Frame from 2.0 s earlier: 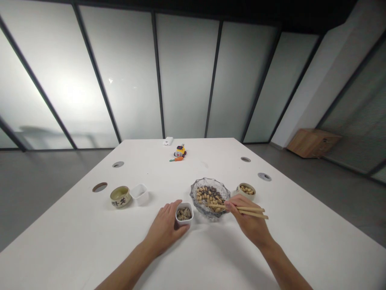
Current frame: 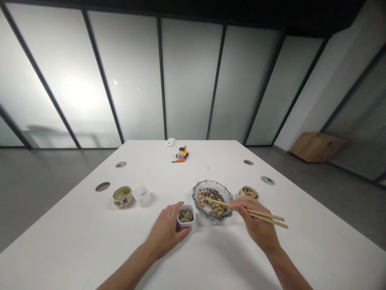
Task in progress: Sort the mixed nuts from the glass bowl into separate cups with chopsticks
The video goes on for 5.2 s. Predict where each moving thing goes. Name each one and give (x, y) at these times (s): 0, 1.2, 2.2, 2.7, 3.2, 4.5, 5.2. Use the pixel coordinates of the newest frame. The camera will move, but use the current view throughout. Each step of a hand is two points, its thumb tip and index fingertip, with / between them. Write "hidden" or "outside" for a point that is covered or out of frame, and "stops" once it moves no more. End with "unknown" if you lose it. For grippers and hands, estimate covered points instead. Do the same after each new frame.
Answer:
pair of wooden chopsticks: (247, 212) (240, 215) (248, 210) (248, 209) (244, 213) (239, 215) (248, 211)
right hand: (235, 203)/(230, 208) (226, 207)/(227, 216) (236, 200)/(236, 213) (238, 200)/(236, 211) (230, 204)/(230, 214) (227, 209)/(224, 212) (234, 204)/(236, 214)

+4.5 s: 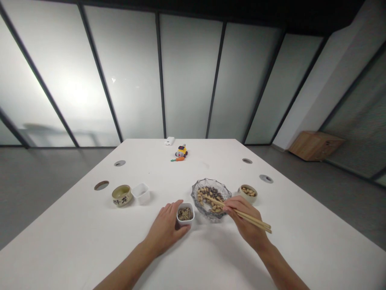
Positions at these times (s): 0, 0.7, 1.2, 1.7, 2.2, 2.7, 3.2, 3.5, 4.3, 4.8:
pair of wooden chopsticks: (238, 213) (247, 208) (252, 209) (259, 208) (253, 209) (252, 209) (251, 210) (252, 216) (246, 210) (246, 213)
right hand: (226, 207)/(223, 210) (233, 202)/(235, 212) (238, 200)/(235, 206) (250, 198)/(244, 206) (238, 200)/(239, 210) (239, 201)/(240, 210) (238, 200)/(238, 210) (246, 204)/(236, 210) (237, 201)/(240, 213) (231, 205)/(232, 213)

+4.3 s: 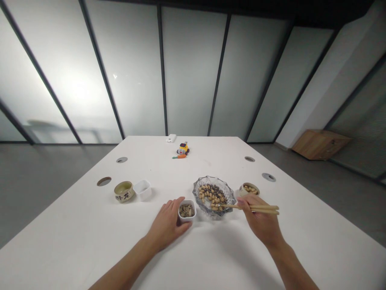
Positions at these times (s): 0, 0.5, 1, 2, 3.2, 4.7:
right hand: (238, 198)/(241, 211) (233, 202)/(233, 210) (237, 199)/(239, 210) (242, 200)/(232, 204) (235, 196)/(233, 199) (233, 200)/(232, 198)

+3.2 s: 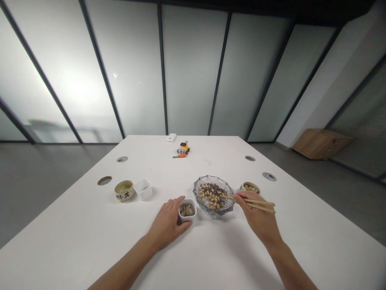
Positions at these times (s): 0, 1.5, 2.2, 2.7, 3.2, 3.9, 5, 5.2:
pair of wooden chopsticks: (250, 202) (248, 206) (256, 210) (246, 204) (254, 204) (251, 202) (246, 197) (247, 197)
right hand: (235, 195)/(233, 198) (234, 200)/(232, 197) (240, 200)/(237, 203) (233, 198)/(232, 200) (244, 194)/(239, 199) (245, 192)/(240, 199) (233, 191)/(232, 198) (236, 190)/(236, 199)

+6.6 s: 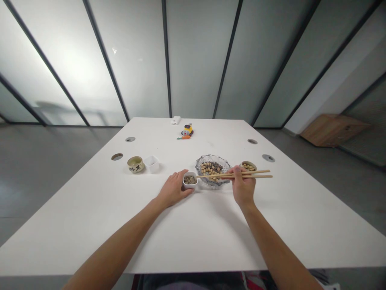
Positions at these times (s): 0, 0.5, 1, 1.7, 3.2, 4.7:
pair of wooden chopsticks: (235, 175) (255, 173) (241, 175) (248, 175) (245, 178) (250, 175)
right hand: (234, 165)/(229, 174) (254, 165)/(245, 173) (232, 169)/(229, 174) (238, 167)/(233, 172) (236, 171)/(230, 176) (243, 169)/(239, 178)

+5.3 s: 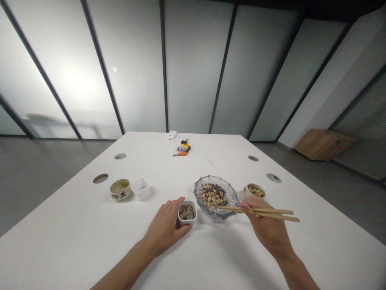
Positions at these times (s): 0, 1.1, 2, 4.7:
pair of wooden chopsticks: (257, 211) (244, 207) (245, 204) (230, 208)
white square cup of sunflower seeds: (187, 213) (187, 213) (187, 213) (270, 191)
left hand: (186, 225)/(185, 201) (186, 225)/(185, 202) (185, 225)/(185, 201) (272, 199)/(256, 179)
right hand: (241, 203)/(240, 210) (234, 200)/(229, 201) (235, 197)/(231, 199) (226, 241)/(226, 241)

